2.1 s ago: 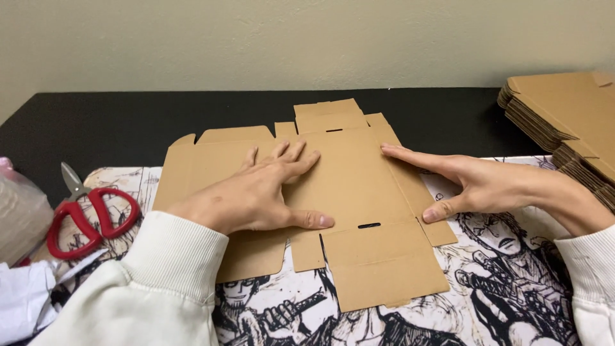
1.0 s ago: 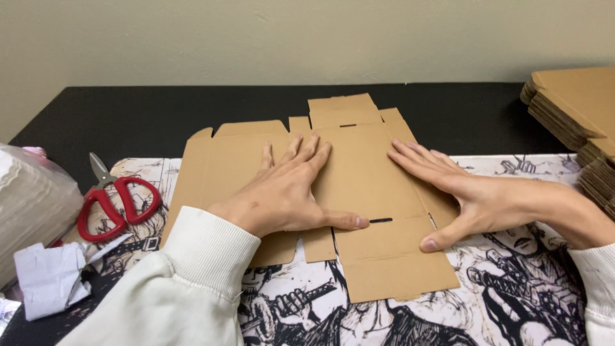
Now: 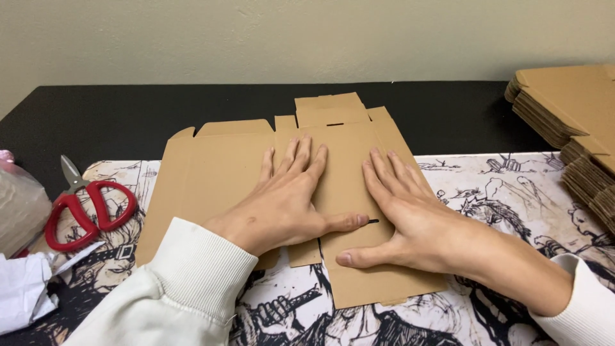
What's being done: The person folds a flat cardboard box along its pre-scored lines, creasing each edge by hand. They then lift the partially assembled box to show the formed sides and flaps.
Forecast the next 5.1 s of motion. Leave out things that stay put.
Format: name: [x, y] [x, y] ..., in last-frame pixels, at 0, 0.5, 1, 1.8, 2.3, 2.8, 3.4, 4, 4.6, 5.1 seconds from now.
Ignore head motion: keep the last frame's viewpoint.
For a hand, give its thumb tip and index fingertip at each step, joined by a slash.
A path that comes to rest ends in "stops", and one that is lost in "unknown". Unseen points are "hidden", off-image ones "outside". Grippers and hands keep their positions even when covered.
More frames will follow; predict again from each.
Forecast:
flat brown cardboard box blank: [306, 188] [304, 190] [299, 192] [299, 194] [297, 194] [300, 193] [300, 195] [299, 199] [303, 199] [308, 208]
left hand: [365, 221]/[324, 144] [360, 227]/[326, 146] [344, 273]/[340, 156] [356, 268]/[343, 157] [363, 268]/[340, 157] [357, 228]/[344, 163] [358, 233]/[344, 166] [357, 238]/[342, 170] [363, 240]/[349, 171] [366, 255]/[353, 186]
right hand: [343, 261]/[364, 161] [366, 262]/[365, 164] [392, 259]/[363, 166] [382, 262]/[358, 168] [374, 258]/[351, 166] [386, 223]/[355, 166] [421, 221]/[388, 148] [409, 224]/[382, 153] [380, 163]/[376, 137] [375, 140]/[374, 144]

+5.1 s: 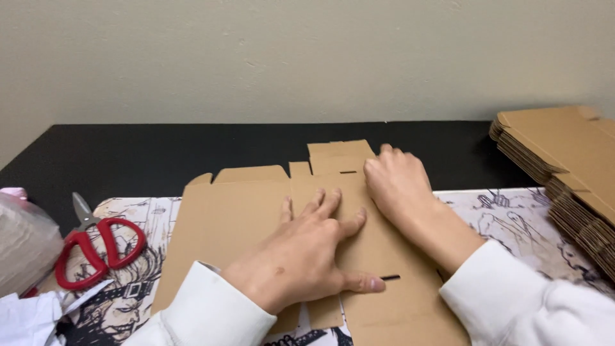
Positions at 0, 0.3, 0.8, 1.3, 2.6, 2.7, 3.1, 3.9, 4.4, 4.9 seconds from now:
flat brown cardboard box blank: [319, 240] [322, 246] [322, 254] [324, 253] stops
left hand: [382, 289]/[364, 219] [380, 296]/[343, 229] [365, 244]/[327, 199] [350, 217]/[331, 190] [353, 223]/[342, 185] [356, 223]/[343, 185] [351, 219]/[341, 183] [352, 221]/[341, 182] [350, 220]/[332, 182] [350, 219]/[340, 183]
right hand: [380, 174]/[379, 177] [379, 181]/[376, 186] [388, 168]/[400, 174] [380, 183]/[378, 188] [367, 178]/[365, 173] [358, 177]/[367, 179] [356, 176]/[365, 170] [342, 171]/[350, 174] [368, 195]/[364, 195] [383, 188]/[380, 195]

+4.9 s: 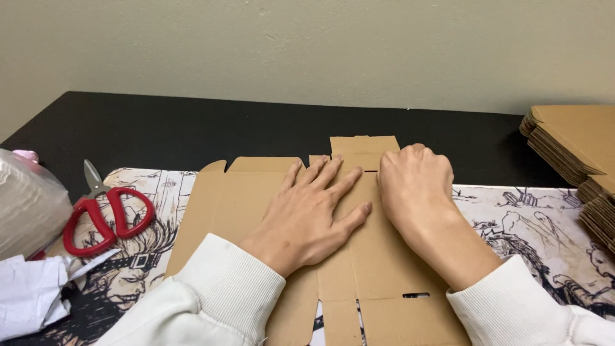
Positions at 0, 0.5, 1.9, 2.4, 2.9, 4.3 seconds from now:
flat brown cardboard box blank: [338, 244] [339, 243] [342, 242] [351, 231] [353, 230] [380, 213]
left hand: [368, 207]/[358, 169] [369, 204]/[359, 168] [347, 194]/[333, 179] [344, 196]/[338, 189] [343, 196]/[340, 174] [328, 177]/[322, 159]
right hand: [401, 178]/[397, 185] [397, 173]/[397, 171] [351, 169]/[361, 175] [364, 186]/[364, 193] [360, 181]/[359, 174] [344, 173]/[328, 173]

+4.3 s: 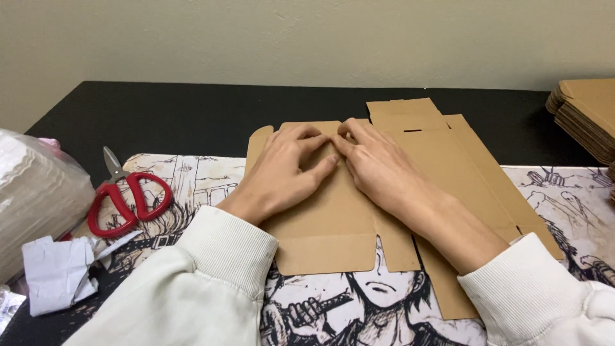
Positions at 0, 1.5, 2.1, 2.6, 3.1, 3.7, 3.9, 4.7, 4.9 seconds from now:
flat brown cardboard box blank: [389, 194] [399, 188] [397, 191] [396, 188] [392, 189] [374, 192] [370, 190] [348, 192] [346, 193]
left hand: [336, 157]/[330, 140] [312, 113]/[313, 128] [309, 110]/[312, 144] [321, 112]/[325, 146] [326, 131]/[317, 150] [344, 138]/[310, 149] [337, 137]/[317, 123] [321, 148]/[306, 129] [327, 155]/[303, 130]
right hand: [352, 153]/[337, 154] [293, 215]/[287, 185] [269, 251]/[280, 173] [291, 235]/[285, 179] [344, 229]/[337, 151] [321, 231]/[346, 140] [334, 231]/[342, 142] [430, 227]/[409, 157] [463, 228]/[435, 156]

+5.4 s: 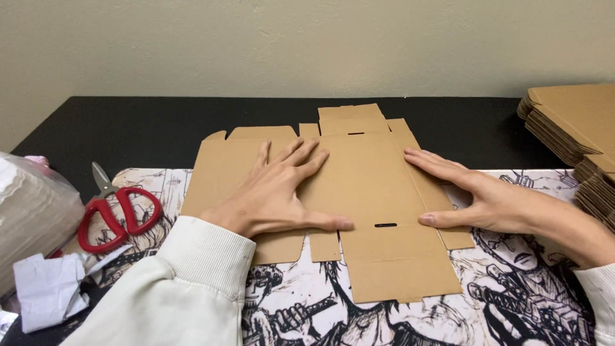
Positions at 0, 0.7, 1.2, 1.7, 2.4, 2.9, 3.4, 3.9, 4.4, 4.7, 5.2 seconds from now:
left hand: [347, 227]/[328, 147] [359, 225]/[333, 149] [373, 221]/[334, 148] [367, 228]/[336, 153] [366, 229]/[338, 155] [376, 232]/[344, 157] [360, 238]/[353, 163] [355, 199]/[342, 151] [349, 187]/[338, 145] stops
right hand: [425, 221]/[406, 153] [414, 253]/[398, 154] [374, 256]/[398, 158] [423, 243]/[396, 159] [418, 205]/[393, 162] [373, 146]/[373, 126] [371, 128]/[377, 133] [368, 130]/[366, 126] stops

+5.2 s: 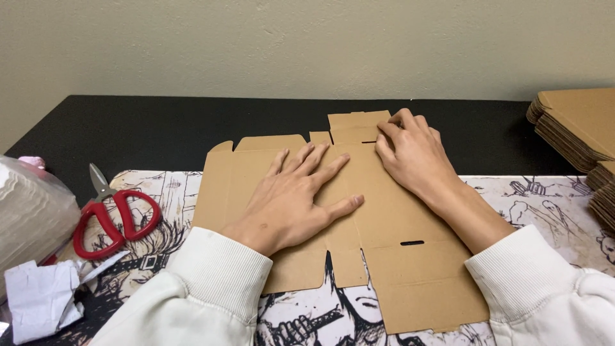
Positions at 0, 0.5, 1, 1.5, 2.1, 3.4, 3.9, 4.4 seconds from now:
flat brown cardboard box blank: [345, 208] [346, 209] [345, 207] [344, 210] [343, 217] [509, 9] [415, 67] [389, 74]
left hand: [362, 199]/[348, 155] [363, 201]/[346, 154] [362, 199]/[346, 153] [365, 206]/[345, 159] [363, 212]/[344, 164] [335, 215]/[345, 172] [373, 196]/[354, 172] [333, 195]/[318, 188]
right hand: [379, 137]/[378, 128] [379, 139]/[379, 130] [380, 137]/[378, 129] [402, 159]/[394, 141] [437, 206]/[428, 160] outside [434, 191]/[425, 191] [444, 190]/[478, 200]

